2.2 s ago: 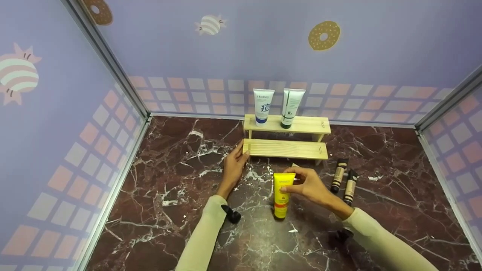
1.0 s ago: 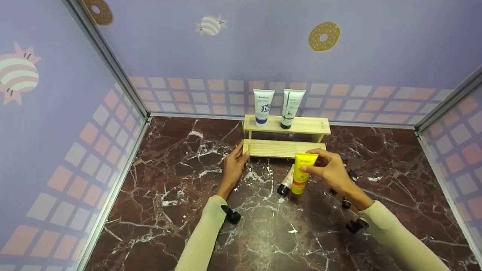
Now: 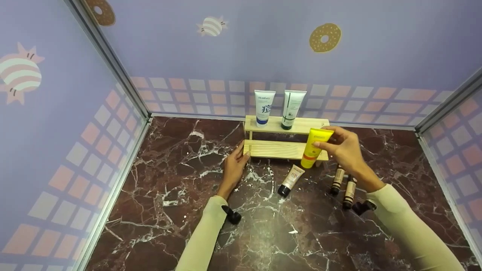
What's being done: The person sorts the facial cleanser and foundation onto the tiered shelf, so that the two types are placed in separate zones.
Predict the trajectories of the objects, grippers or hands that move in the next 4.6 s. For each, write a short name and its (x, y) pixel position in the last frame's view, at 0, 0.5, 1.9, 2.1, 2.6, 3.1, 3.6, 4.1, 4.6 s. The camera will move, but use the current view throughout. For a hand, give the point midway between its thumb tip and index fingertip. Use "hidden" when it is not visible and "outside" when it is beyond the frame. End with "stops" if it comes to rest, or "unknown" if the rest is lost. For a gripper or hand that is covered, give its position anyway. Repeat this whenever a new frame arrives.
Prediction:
yellow facial cleanser tube: (314, 148) (321, 135) (320, 108) stops
right hand: (313, 135) (320, 123) (319, 96) (318, 95) (316, 98) (327, 100) (331, 118) (323, 136) (314, 150)

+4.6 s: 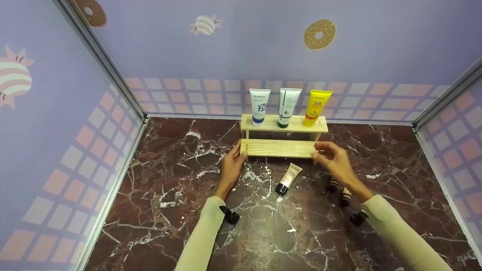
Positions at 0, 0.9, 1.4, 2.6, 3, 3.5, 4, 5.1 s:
beige BB cream tube with black cap: (288, 178) (288, 178) (288, 178) (288, 178) (289, 178) (288, 178) (289, 178) (302, 173)
right hand: (311, 148) (299, 166) (296, 168) (291, 169) (290, 169) (289, 170) (290, 172) (301, 164)

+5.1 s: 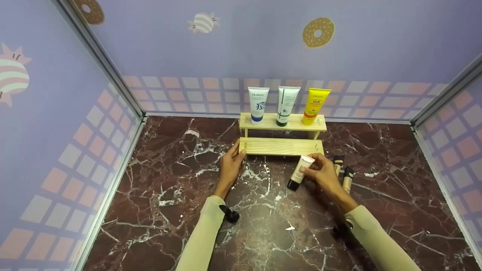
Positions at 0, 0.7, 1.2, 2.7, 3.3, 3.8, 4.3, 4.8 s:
beige BB cream tube with black cap: (300, 172) (305, 166) (308, 158) (298, 145) (285, 143) (277, 140) (269, 138) (261, 135)
right hand: (300, 162) (305, 155) (309, 149) (296, 136) (285, 134) (276, 132) (267, 129) (258, 127)

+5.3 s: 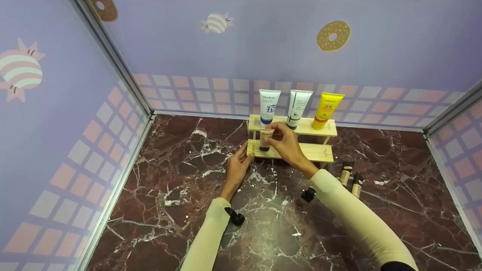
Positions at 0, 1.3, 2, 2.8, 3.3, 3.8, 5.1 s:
right hand: (262, 132) (298, 142) (323, 149) (340, 161) (346, 167) (348, 169) (339, 166)

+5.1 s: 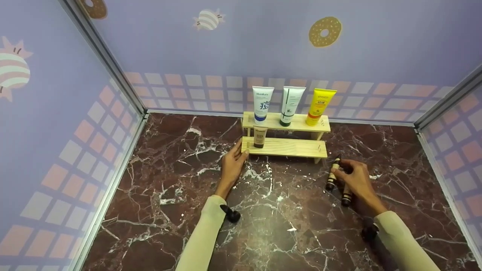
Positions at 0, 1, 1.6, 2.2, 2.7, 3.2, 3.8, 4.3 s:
slim black and tan foundation tube: (333, 173) (337, 167) (348, 159) (353, 153) (347, 150) (338, 148) (326, 144) (321, 140)
right hand: (333, 162) (334, 159) (346, 150) (348, 145) (341, 143) (333, 141) (322, 137) (316, 134)

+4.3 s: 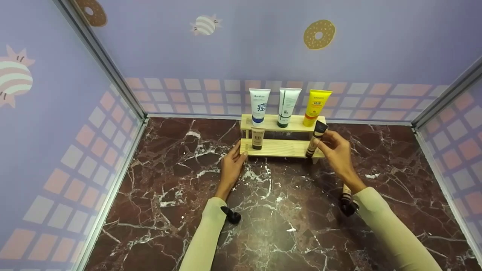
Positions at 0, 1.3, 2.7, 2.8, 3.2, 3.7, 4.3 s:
slim black and tan foundation tube: (315, 139) (301, 135) (286, 135) stops
right hand: (314, 134) (299, 131) (284, 129) (283, 129) (282, 131) (282, 133) (299, 135)

